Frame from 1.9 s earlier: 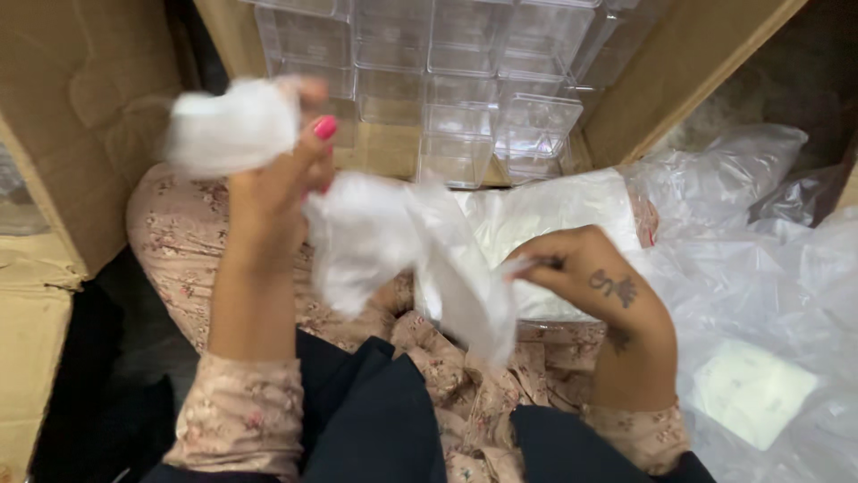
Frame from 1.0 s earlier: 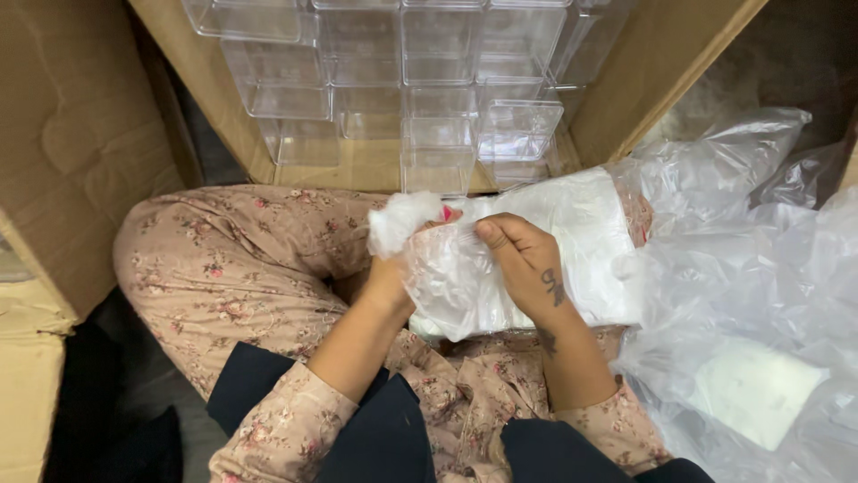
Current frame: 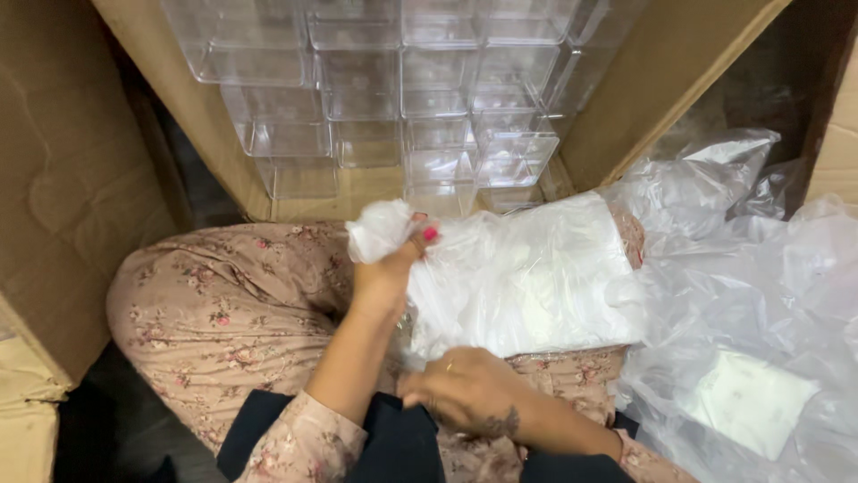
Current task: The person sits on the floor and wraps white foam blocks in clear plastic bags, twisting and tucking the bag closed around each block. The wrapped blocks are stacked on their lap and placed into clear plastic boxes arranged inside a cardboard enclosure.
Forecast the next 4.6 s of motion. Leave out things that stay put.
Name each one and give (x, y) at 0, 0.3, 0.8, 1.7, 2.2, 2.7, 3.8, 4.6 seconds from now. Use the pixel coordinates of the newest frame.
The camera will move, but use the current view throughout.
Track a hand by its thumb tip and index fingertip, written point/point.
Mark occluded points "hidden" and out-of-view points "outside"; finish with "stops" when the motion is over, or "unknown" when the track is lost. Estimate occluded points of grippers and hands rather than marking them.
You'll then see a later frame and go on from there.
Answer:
bunch of thin plastic bags: (429, 268) (438, 285) (412, 296) (417, 301) (413, 279) (413, 284) (385, 275) (433, 301)
clear plastic box: (440, 199) (440, 199) (440, 199) (439, 205) (733, 211) hidden hidden hidden
clear plastic box: hidden hidden hidden hidden hidden hidden (463, 175) (442, 185)
left hand: (426, 234)/(418, 214) (439, 241)/(440, 229) (381, 223)/(404, 228) (406, 222)/(407, 215) (383, 202)/(403, 193) (391, 218)/(388, 197) (391, 198)/(377, 180) (431, 241)/(416, 207)
right hand: (414, 395)/(407, 382) (459, 302)/(471, 264) (520, 213)/(523, 239) (477, 210)/(475, 201) (826, 245)/(810, 261) unknown

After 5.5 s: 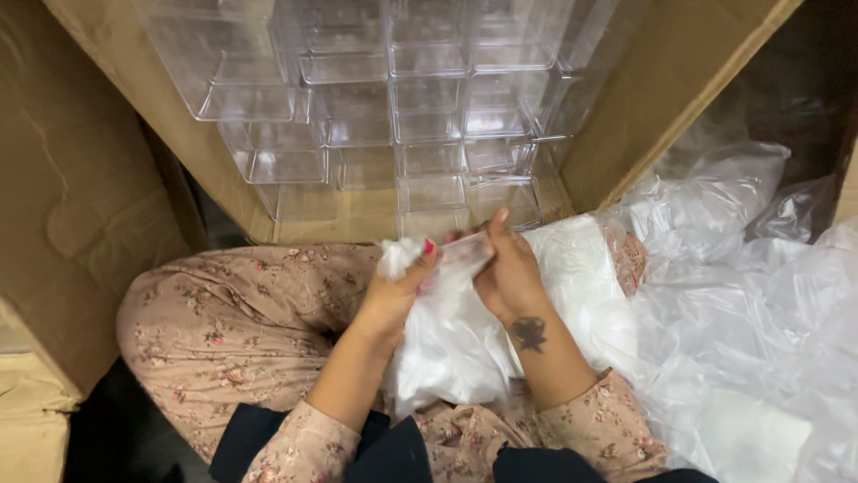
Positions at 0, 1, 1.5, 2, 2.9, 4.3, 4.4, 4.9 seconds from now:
bunch of thin plastic bags: (440, 322) (438, 319) (432, 333) (410, 309) (409, 308) (435, 301) (436, 298) (435, 306)
clear plastic box: (433, 208) (433, 208) (450, 263) (840, 246) hidden hidden hidden hidden
left hand: (427, 248)/(429, 250) (408, 246)/(404, 218) (398, 242)/(399, 228) (382, 232)/(395, 220) (385, 233)/(377, 220) (416, 225)/(410, 207) (414, 222)/(409, 206) (382, 209)/(401, 213)
right hand: (501, 216)/(485, 243) (500, 226)/(490, 212) (485, 226)/(469, 213) outside (530, 167)/(544, 153) (447, 221)/(447, 197) (452, 223)/(451, 200) (502, 192)/(494, 223)

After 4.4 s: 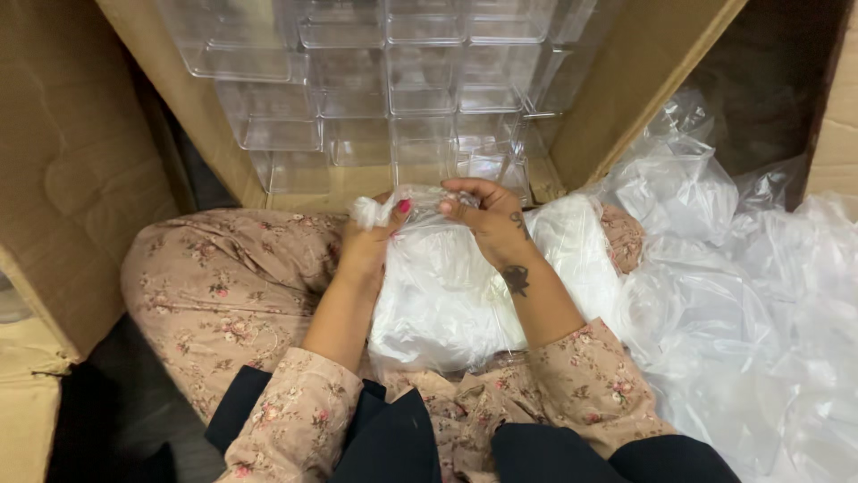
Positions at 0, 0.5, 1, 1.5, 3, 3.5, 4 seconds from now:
bunch of thin plastic bags: (429, 282) (428, 289) (424, 278) (420, 280) (344, 269) (363, 286) (372, 261)
clear plastic box: (424, 161) (424, 161) (424, 161) (417, 208) (703, 188) stops
clear plastic box: hidden hidden hidden hidden (323, 189) (367, 139) (414, 105)
left hand: (408, 207)/(402, 192) (375, 193)/(394, 199) (383, 193)/(371, 176) (386, 196)/(384, 193) (298, 197)/(235, 145) (355, 221)/(328, 154) (341, 177)/(299, 144)
right hand: (444, 208)/(443, 186) (493, 177)/(485, 208) (455, 173)/(461, 146) (444, 197)/(445, 167) (417, 147)/(415, 139) (414, 150)/(420, 135) (451, 144)/(459, 128)

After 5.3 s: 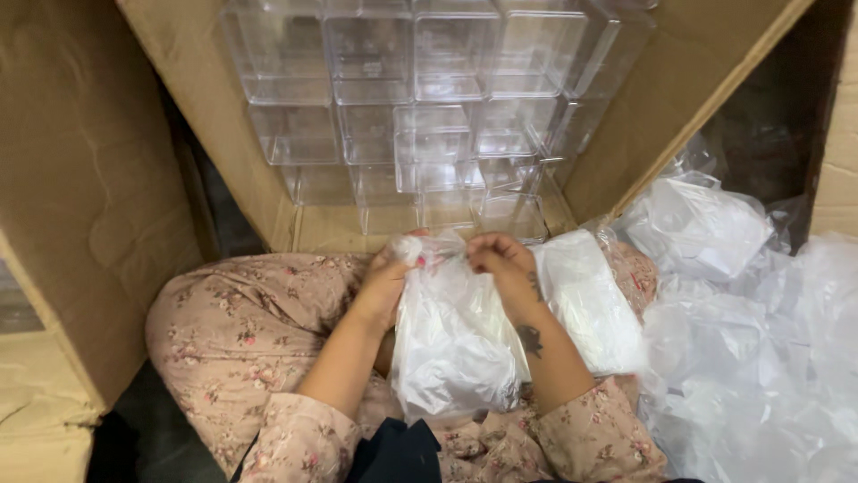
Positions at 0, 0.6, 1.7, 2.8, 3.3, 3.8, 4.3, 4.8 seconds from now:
bunch of thin plastic bags: (445, 329) (432, 340) (426, 240) (449, 325) (433, 328) (429, 332) (422, 307) (390, 305)
clear plastic box: (432, 148) (432, 148) (422, 139) (483, 264) (679, 237) hidden hidden hidden
left hand: (422, 259)/(425, 232) (422, 256)/(418, 241) (377, 156)/(375, 159) (439, 252)/(442, 218) (423, 262)/(434, 211) (427, 252)/(419, 226) (426, 263)/(420, 241) (364, 230)/(364, 221)
right hand: (471, 249)/(470, 243) (448, 262)/(448, 242) (460, 140)/(472, 132) (519, 224)/(512, 213) (840, 270)/(813, 275) (857, 299)/outside outside (728, 3)/outside

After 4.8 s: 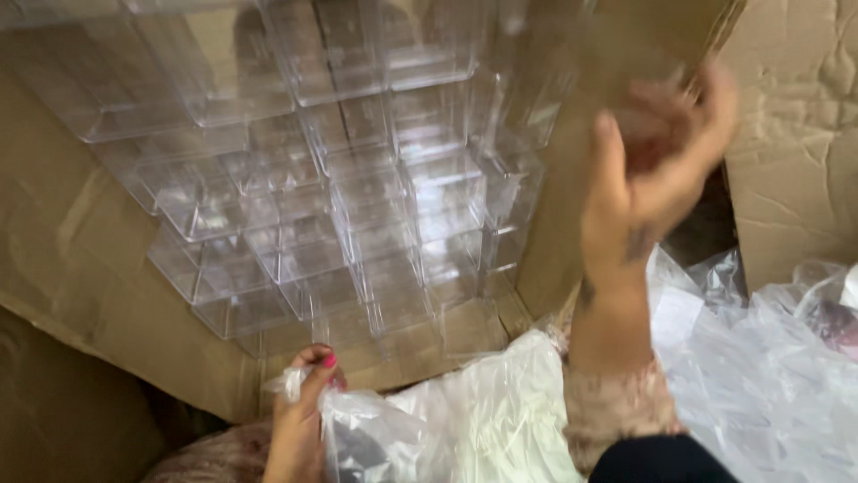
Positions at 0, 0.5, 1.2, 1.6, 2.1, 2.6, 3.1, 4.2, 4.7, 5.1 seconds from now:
bunch of thin plastic bags: (369, 432) (424, 466) (437, 455) (431, 468) (426, 474) (424, 475) (407, 457) (398, 473) outside (388, 482)
clear plastic box: (643, 94) (445, 361) (459, 367) (450, 409) (457, 408) (467, 401) (479, 413) (455, 433) (407, 310) (400, 291)
left hand: (331, 361)/(331, 348) (388, 398)/(436, 371) (431, 407)/(428, 358) (462, 427)/(427, 352) (480, 451)/(431, 343) (494, 463)/(439, 338) (505, 481)/(457, 340) outside/(428, 347) (360, 410)/(351, 383) (383, 406)/(380, 382)
right hand: (592, 150)/(668, 101) (468, 358)/(465, 335) (493, 358)/(487, 337) (479, 469)/(469, 353) (488, 473)/(483, 346) (494, 476)/(484, 353) outside/(501, 379) (491, 480)/(496, 345) (421, 327)/(392, 273) (528, 307)/(561, 260)

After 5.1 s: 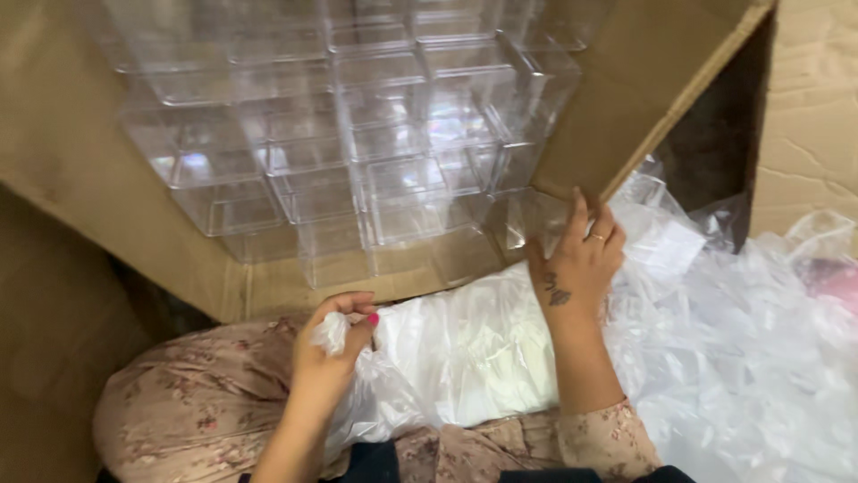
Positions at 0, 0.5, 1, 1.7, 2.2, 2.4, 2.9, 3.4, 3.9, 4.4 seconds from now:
bunch of thin plastic bags: (373, 392) (408, 383) (397, 383) (395, 386) (379, 391) (382, 388) (373, 394) (372, 394) (363, 385) (307, 346)
clear plastic box: (536, 225) (440, 316) (427, 339) (453, 329) (459, 334) (456, 329) (439, 328) (416, 349) (425, 326) (314, 247)
left hand: (372, 322)/(369, 300) (420, 350)/(443, 305) (418, 326)/(422, 322) (464, 370)/(435, 288) (462, 378)/(431, 283) (460, 383)/(429, 283) (458, 382)/(411, 279) (419, 350)/(413, 282) (449, 367)/(408, 295) (286, 256)/(263, 203)
right hand: (527, 238)/(570, 190) (461, 276)/(454, 276) (449, 295)/(500, 233) (492, 371)/(485, 279) (486, 385)/(487, 276) (478, 380)/(491, 271) (468, 383)/(462, 275) (455, 374)/(440, 302) (455, 353)/(447, 312) (491, 276)/(540, 213)

